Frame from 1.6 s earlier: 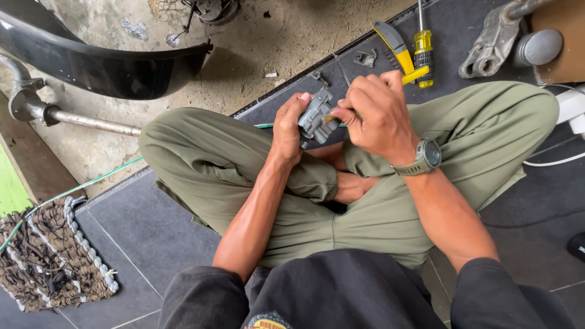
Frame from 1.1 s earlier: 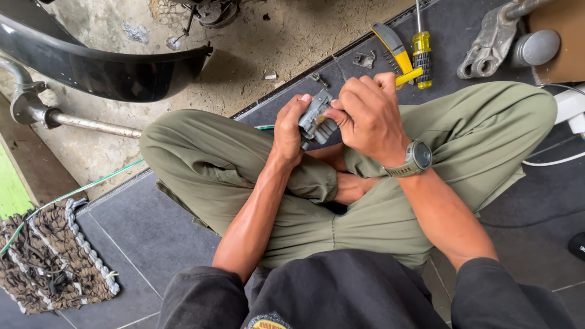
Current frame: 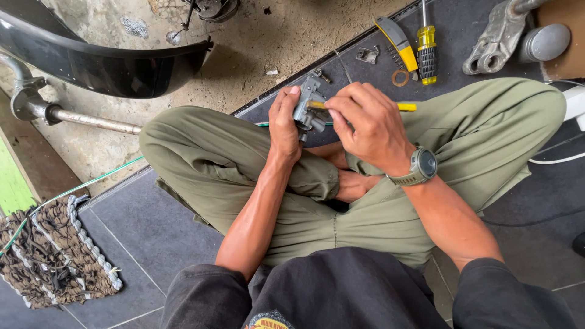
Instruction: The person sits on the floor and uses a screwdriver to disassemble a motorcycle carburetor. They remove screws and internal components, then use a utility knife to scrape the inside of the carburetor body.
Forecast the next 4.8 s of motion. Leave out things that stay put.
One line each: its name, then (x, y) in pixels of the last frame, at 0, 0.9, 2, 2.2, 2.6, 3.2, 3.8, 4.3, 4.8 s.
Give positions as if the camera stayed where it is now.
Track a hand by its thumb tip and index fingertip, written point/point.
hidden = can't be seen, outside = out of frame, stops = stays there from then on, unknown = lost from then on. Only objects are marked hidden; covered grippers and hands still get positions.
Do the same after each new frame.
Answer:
small yellow-handled wire brush: (361, 106) (360, 112) (355, 113) (356, 114) (357, 115) (360, 116) (362, 118) (355, 124) (359, 121)
right hand: (332, 109)/(328, 109) (329, 110)/(326, 113) (329, 110)/(326, 112) (329, 110)/(326, 114) (331, 111)/(326, 114) (331, 114)/(330, 121) (331, 118)/(328, 123) stops

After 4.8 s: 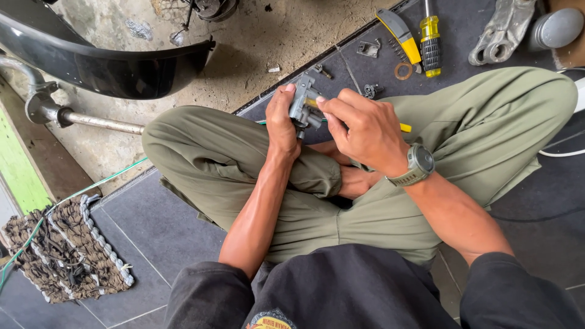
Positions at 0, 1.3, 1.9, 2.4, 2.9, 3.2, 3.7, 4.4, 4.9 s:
small yellow-handled wire brush: (357, 115) (356, 115) (358, 115) (359, 112) (354, 114) (358, 111) (374, 98) (368, 101) (362, 106)
right hand: (327, 115)/(326, 120) (325, 120)/(327, 126) (330, 116)/(328, 121) (330, 112)/(328, 117) (329, 111)/(328, 117) (328, 112)/(326, 117) (343, 94)/(336, 97) (332, 102)/(333, 108) (327, 110)/(328, 116)

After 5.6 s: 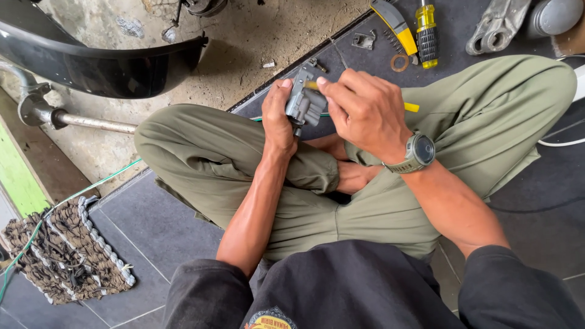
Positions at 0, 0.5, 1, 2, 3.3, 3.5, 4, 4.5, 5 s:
gray metal carburetor body: (304, 98) (303, 98) (307, 101) (315, 112) (319, 116) (317, 116) (317, 117) (316, 120) (316, 123)
small yellow-handled wire brush: (361, 96) (367, 84) (359, 84) (374, 73) (387, 66) (368, 80) (377, 72) (372, 78) (382, 72)
left hand: (285, 83)/(294, 91) (286, 83)/(296, 90) (288, 84)/(301, 91) (297, 85)/(321, 98) (303, 88)/(321, 103) (302, 87)/(323, 101) (302, 87)/(323, 101) (301, 91)/(324, 104) (299, 92)/(324, 105)
right hand: (329, 93)/(327, 98) (329, 89)/(335, 97) (328, 92)/(329, 94) (338, 92)/(340, 90) (345, 88)/(347, 89) (336, 97)/(339, 99) (341, 93)/(341, 92) (346, 94)/(344, 93) (350, 93)/(350, 92)

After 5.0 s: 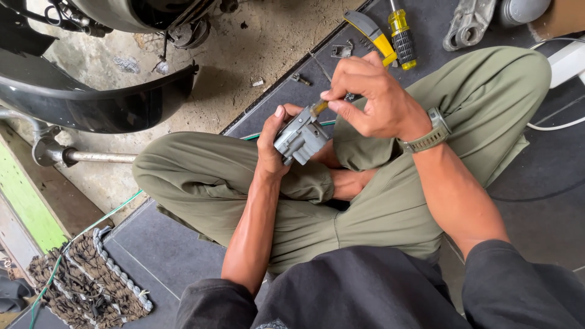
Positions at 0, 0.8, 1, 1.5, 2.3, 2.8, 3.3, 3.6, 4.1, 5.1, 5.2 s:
gray metal carburetor body: (301, 137) (300, 136) (301, 138) (307, 131) (290, 125) (294, 128) (287, 129) (290, 132) (287, 134) (295, 143) (294, 143)
small yellow-handled wire brush: (355, 83) (343, 94) (354, 85) (354, 77) (343, 86) (342, 100) (340, 103) (346, 103) (350, 101) stops
left hand: (280, 109)/(307, 119) (279, 108)/(311, 109) (278, 107)/(311, 109) (293, 133)/(314, 104) (274, 121)/(293, 99) (292, 121)/(296, 97) (288, 126)/(284, 99) (300, 135)/(287, 104) (302, 137)/(285, 104) (314, 144)/(295, 117) (316, 143)/(295, 117)
right hand: (327, 105)/(327, 105) (317, 116)/(326, 120) (325, 107)/(332, 109) (323, 100)/(326, 98) (320, 92)/(319, 87) (316, 100)/(318, 101) (317, 100)/(318, 105) (322, 102)/(323, 104) (324, 104)/(325, 104) (328, 110)/(333, 112) (330, 109)/(335, 111)

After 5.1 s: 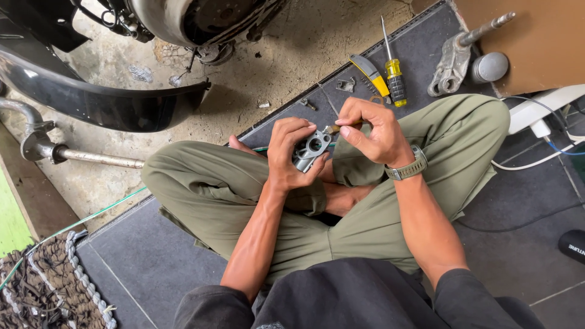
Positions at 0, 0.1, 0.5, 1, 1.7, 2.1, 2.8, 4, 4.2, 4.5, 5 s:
gray metal carburetor body: (311, 149) (310, 149) (305, 139) (310, 130) (308, 128) (298, 125) (304, 130) (282, 129) (288, 134) (288, 134) (303, 133)
small yellow-handled wire brush: (358, 124) (358, 125) (327, 120) (337, 110) (329, 114) (338, 117) (351, 109) (326, 111) stops
yellow and gray utility knife: (373, 75) (373, 75) hidden hidden hidden hidden hidden (372, 66) (374, 66) (376, 43) (380, 107)
left hand: (328, 152)/(314, 126) (329, 152)/(314, 127) (324, 145)/(299, 115) (337, 148)/(283, 100) (285, 117)/(307, 105) (291, 118)/(296, 106) (281, 119)/(299, 110) (255, 120)/(277, 116) (262, 121)/(284, 119) (263, 121)/(287, 119) (276, 120)/(299, 117)
right hand: (340, 126)/(344, 128) (341, 125)/(345, 128) (320, 136)/(330, 107) (332, 110)/(343, 99) (325, 113)/(336, 100) (323, 116)/(326, 109) (325, 113)/(333, 116) (357, 63)/(364, 57) (362, 66)/(372, 54) (370, 44)/(378, 30) (372, 106)/(374, 87)

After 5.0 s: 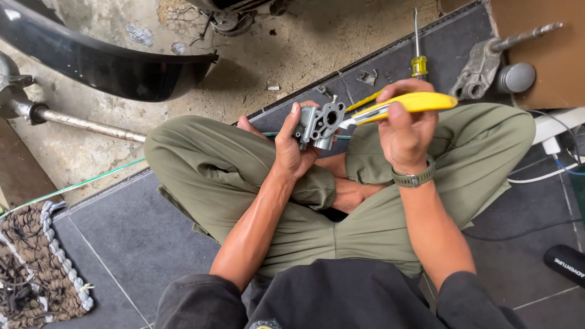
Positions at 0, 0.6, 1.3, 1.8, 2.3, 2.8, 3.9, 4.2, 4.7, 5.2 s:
gray metal carburetor body: (319, 123) (318, 126) (317, 126) (316, 127) (316, 127) (317, 128) (316, 126) (315, 125) (312, 120) (306, 119)
yellow and gray utility knife: (402, 106) (387, 114) (379, 128) (379, 131) (377, 130) (378, 133) (377, 141) stops
left hand: (293, 106)/(316, 106) (293, 106)/(318, 108) (293, 106)/(317, 107) (291, 107)/(316, 108) (292, 105)/(317, 106) (293, 106)/(317, 108) (290, 105)/(315, 109) (288, 105)/(314, 107) (284, 103)/(310, 104) (278, 103)/(306, 102)
right hand: (402, 103)/(404, 83) (365, 112)/(366, 100) (351, 124)/(350, 112) (352, 123)/(349, 109) (352, 126)/(347, 112) (352, 126)/(347, 114) (346, 138)/(341, 125) (349, 138)/(348, 125) stops

